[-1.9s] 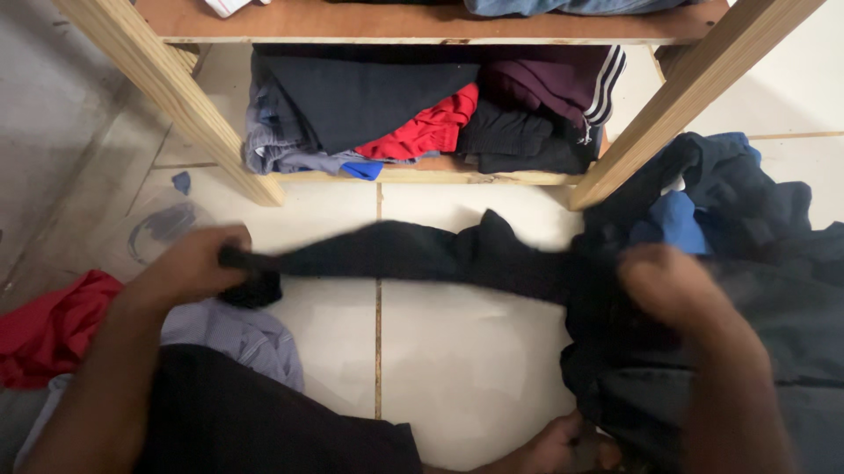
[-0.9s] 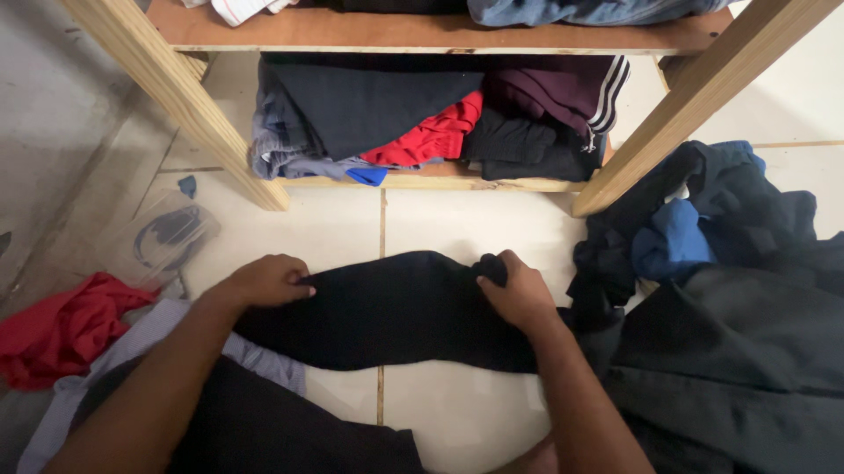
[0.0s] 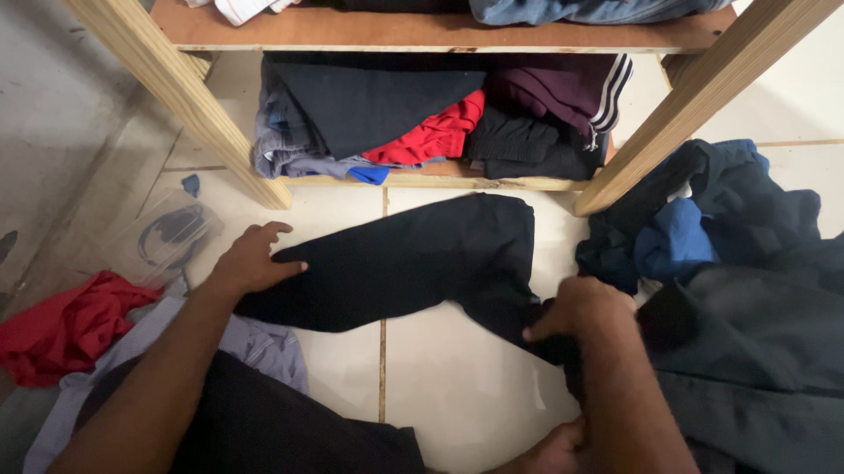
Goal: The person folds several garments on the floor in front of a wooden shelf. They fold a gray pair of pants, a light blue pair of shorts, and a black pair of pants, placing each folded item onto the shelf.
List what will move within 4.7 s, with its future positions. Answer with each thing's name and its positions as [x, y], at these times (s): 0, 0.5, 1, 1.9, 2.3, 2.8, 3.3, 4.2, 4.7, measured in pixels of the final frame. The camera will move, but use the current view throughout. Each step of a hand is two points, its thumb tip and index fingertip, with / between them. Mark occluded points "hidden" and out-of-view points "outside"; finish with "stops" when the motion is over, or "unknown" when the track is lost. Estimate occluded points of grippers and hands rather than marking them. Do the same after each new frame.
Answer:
black pants: [419, 261] [427, 263] [422, 267] [432, 273] [419, 277] [411, 277] [413, 270] [425, 274] [414, 280]
left hand: [302, 269]/[289, 230] [334, 266]/[327, 243] [430, 362]/[438, 344] outside/[403, 459] [362, 409]/[394, 384] [334, 295]/[352, 266] [384, 350]/[400, 293] [442, 411]/[453, 363] [389, 310]/[393, 284]
right hand: [535, 338]/[565, 306] [508, 314]/[524, 310] [433, 321]/[439, 288] [504, 346]/[507, 310] [421, 400]/[401, 331] [419, 354]/[443, 313] [391, 323]/[425, 317] [484, 263]/[501, 251] [429, 358]/[442, 297]

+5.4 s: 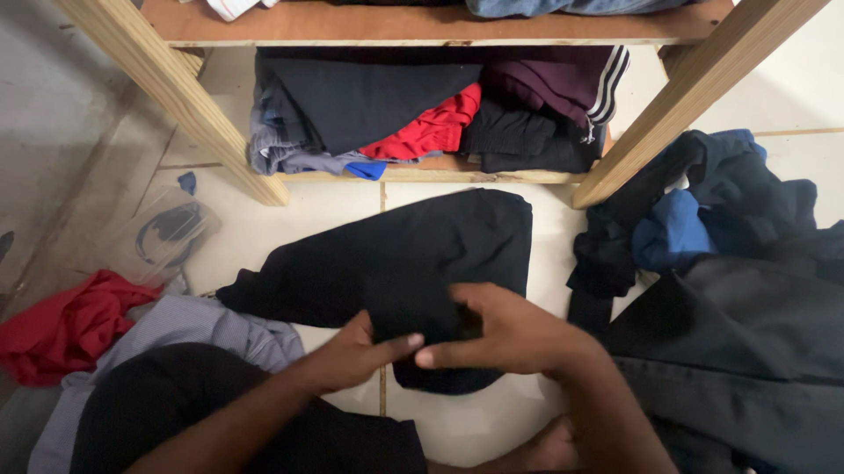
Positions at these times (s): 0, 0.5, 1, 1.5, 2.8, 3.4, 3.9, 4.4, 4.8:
black pants: [415, 274] [428, 262] [429, 261] [430, 261] [429, 255] [430, 244] stops
left hand: [413, 338]/[420, 311] [446, 383]/[446, 369] [453, 392]/[452, 381] [453, 390]/[451, 343] [291, 290]/[273, 277] [274, 245]/[244, 223] [278, 253]/[264, 218] [247, 226]/[241, 200] [259, 225]/[249, 196]
right hand: [433, 361]/[446, 319] [486, 250]/[508, 238] [503, 243]/[524, 232] [495, 253]/[534, 221] [482, 306]/[489, 261] [484, 301]/[500, 258] [483, 301]/[498, 259] [482, 303]/[498, 261] [478, 308]/[496, 263]

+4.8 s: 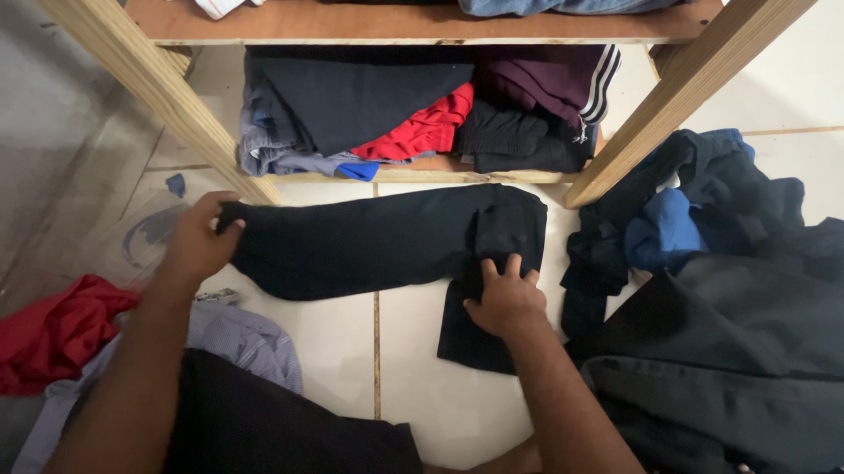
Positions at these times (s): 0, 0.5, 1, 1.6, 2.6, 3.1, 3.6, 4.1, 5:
black pants: [415, 244] [416, 245] [416, 244] [434, 247] [412, 267] [425, 278] [428, 282] [414, 285] [410, 301]
left hand: [245, 226]/[234, 198] [256, 246]/[244, 226] [240, 221]/[230, 199] [313, 241]/[297, 223] [290, 254]/[288, 242] [356, 278]/[337, 266] [368, 277]/[356, 281] [352, 260]/[349, 264] [381, 282]/[389, 254]
right hand: [468, 307]/[486, 261] [468, 307]/[486, 262] [460, 310]/[478, 267] [456, 313]/[474, 264] [429, 327]/[444, 287] [435, 323]/[451, 286] [450, 317]/[482, 264] [426, 327]/[436, 275] [426, 334]/[450, 313]

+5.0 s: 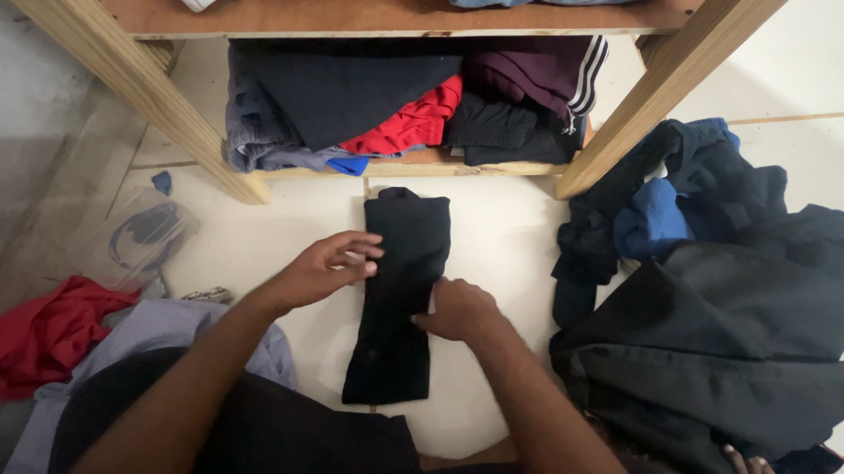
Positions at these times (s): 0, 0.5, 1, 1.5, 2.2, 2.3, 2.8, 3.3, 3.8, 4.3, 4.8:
black pants: [400, 290] [399, 289] [391, 291] [383, 253] [382, 237] [382, 239] [363, 285] [365, 281] [365, 262] [365, 243] [356, 253]
left hand: [369, 271]/[378, 242] [362, 308]/[361, 284] [376, 277]/[381, 273] [357, 267]/[368, 233] [352, 258]/[357, 225] [350, 259]/[358, 223] [352, 238]/[345, 229] [369, 257]/[367, 239] [354, 250]/[365, 234] [354, 266]/[360, 224] [352, 245]/[361, 237]
right hand: [417, 322]/[440, 300] [441, 297]/[463, 269] [412, 278]/[424, 279] [411, 245]/[424, 234] [402, 274]/[414, 226] [400, 271]/[415, 227] [382, 280]/[408, 221] [391, 270]/[410, 218] [366, 304]/[382, 218] [396, 258]/[405, 221] [376, 251]/[372, 243]

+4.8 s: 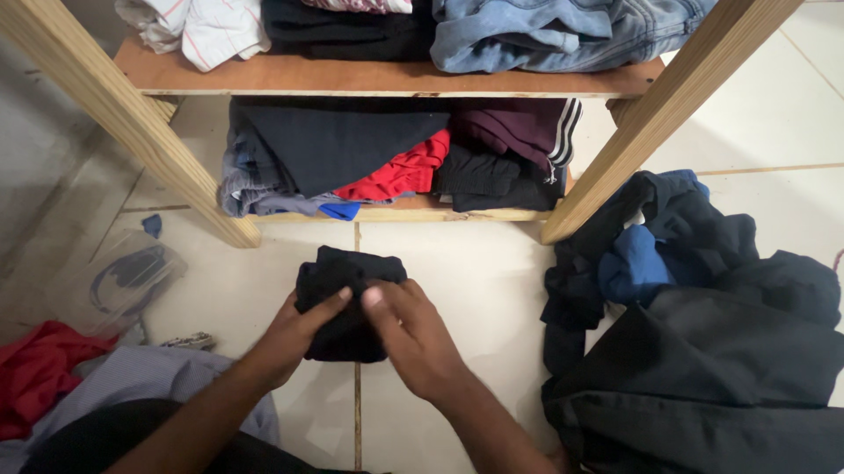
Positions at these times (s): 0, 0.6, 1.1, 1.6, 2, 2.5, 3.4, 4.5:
black pants: [348, 303] [358, 335] [371, 347] [367, 320] [369, 307] [373, 317] [392, 254] outside
left hand: [344, 295]/[353, 286] [354, 357]/[370, 313] [345, 295]/[355, 304] [352, 290]/[359, 280] [349, 288]/[353, 275] [357, 343]/[375, 299] [356, 303]/[347, 266] [355, 312]/[366, 277]
right hand: [368, 303]/[365, 294] [373, 354]/[381, 281] [384, 312]/[400, 304] [383, 305]/[405, 277] [385, 303]/[393, 276] [381, 343]/[371, 293] [426, 281]/[416, 234] outside

